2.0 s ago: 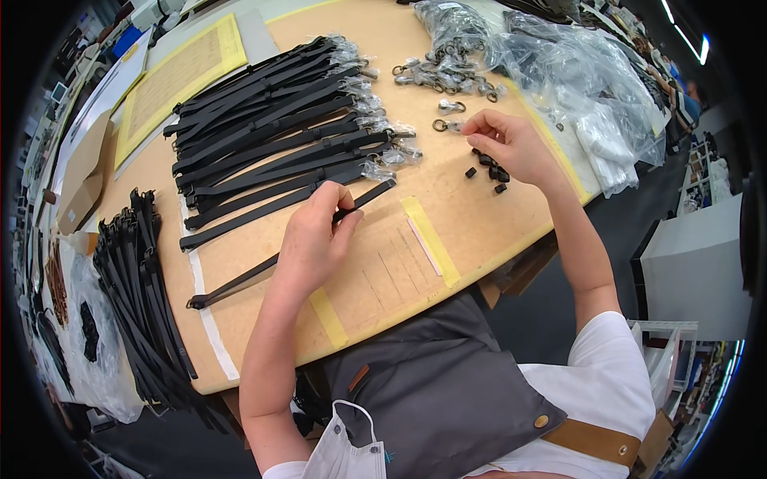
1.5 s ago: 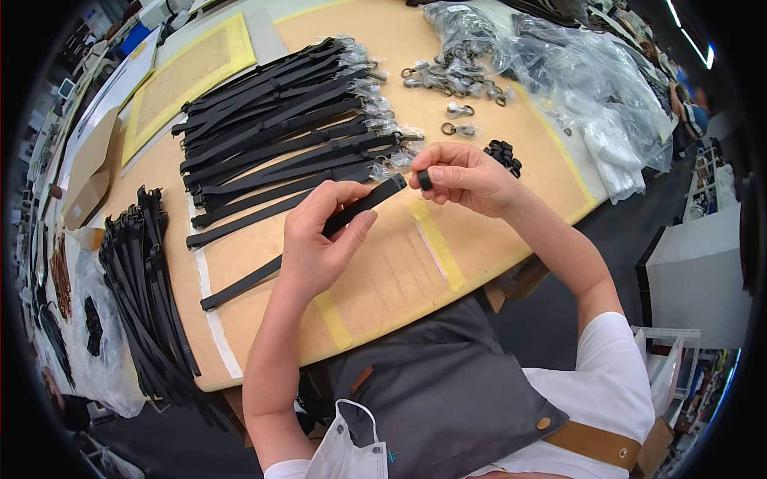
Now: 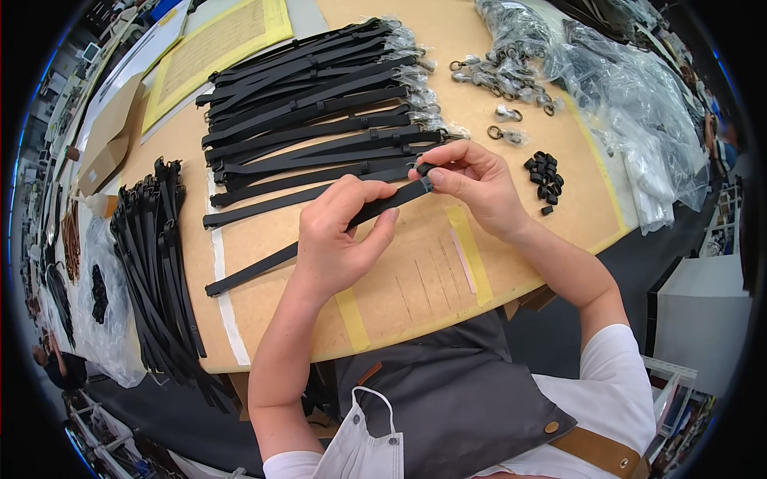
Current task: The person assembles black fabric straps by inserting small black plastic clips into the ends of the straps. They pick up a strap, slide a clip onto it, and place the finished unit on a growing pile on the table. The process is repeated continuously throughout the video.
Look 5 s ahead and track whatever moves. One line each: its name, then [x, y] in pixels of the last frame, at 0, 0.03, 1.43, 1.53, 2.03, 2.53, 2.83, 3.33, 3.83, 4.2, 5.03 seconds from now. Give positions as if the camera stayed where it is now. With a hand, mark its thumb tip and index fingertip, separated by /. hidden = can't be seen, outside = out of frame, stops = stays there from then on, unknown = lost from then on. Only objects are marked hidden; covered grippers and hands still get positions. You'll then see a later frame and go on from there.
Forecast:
black strap with buckle: [294, 250] [293, 250] [298, 253] [296, 258] [292, 254] [291, 256] [297, 253] [297, 258] [303, 255] [315, 254] [309, 264]
small black loop clip: [425, 170] [423, 172] [381, 213] [379, 212] [360, 214] [361, 214] [365, 213] [367, 232] [367, 237] hidden hidden
plastic-wrapped metal snap hook: [505, 134] [505, 134] [505, 135] [505, 135] [476, 142] [487, 135] [440, 184] [438, 208] [420, 226] [439, 230] [452, 216]
left hand: [388, 211]/[388, 192] [388, 211]/[388, 192] [401, 223]/[395, 195] [394, 218]/[391, 194] [393, 213]/[388, 192] [397, 214]/[388, 194] [400, 213]/[390, 194] [404, 236]/[402, 214] [409, 240]/[402, 223] [417, 252]/[415, 238] [408, 246]/[403, 228]
right hand: [436, 174]/[427, 160] [436, 175]/[426, 161] [487, 136]/[487, 119] [503, 139]/[503, 122] [479, 144]/[479, 133] [486, 148]/[487, 132] [445, 187]/[439, 170] [442, 210]/[425, 197] [439, 216]/[423, 211] [428, 248]/[417, 243] [422, 233]/[421, 239]

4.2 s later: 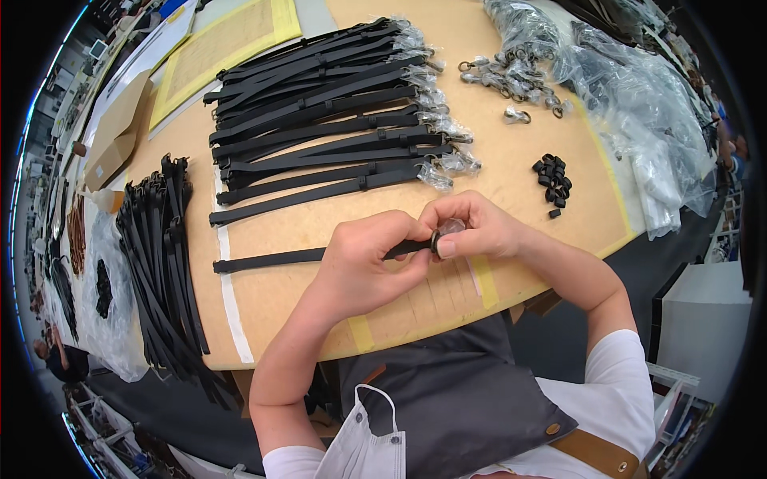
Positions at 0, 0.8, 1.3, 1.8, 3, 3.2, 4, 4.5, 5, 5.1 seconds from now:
black strap with buckle: [321, 254] [313, 264] [313, 264] [313, 265] [331, 248] [332, 251] [328, 241] [328, 215] [313, 196] [335, 194]
plastic-wrapped metal snap hook: [446, 231] [459, 218] [459, 220] [455, 223] hidden hidden hidden hidden [455, 182] [454, 187]
left hand: [423, 253]/[422, 239] [415, 247]/[410, 229] [415, 244]/[411, 228] [417, 245]/[412, 227] [435, 249]/[435, 228] [436, 251]/[431, 231] [431, 243]/[419, 223] [420, 223]/[412, 207] [390, 207]/[397, 154] [359, 213]/[359, 155]
right hand: [435, 249]/[423, 244] [429, 234]/[428, 240] [427, 236]/[429, 241] [425, 237]/[430, 240] [442, 235]/[432, 238] [442, 231]/[457, 242] [439, 222]/[460, 233] [428, 207]/[444, 215] [443, 181]/[452, 153] [443, 184]/[450, 157]

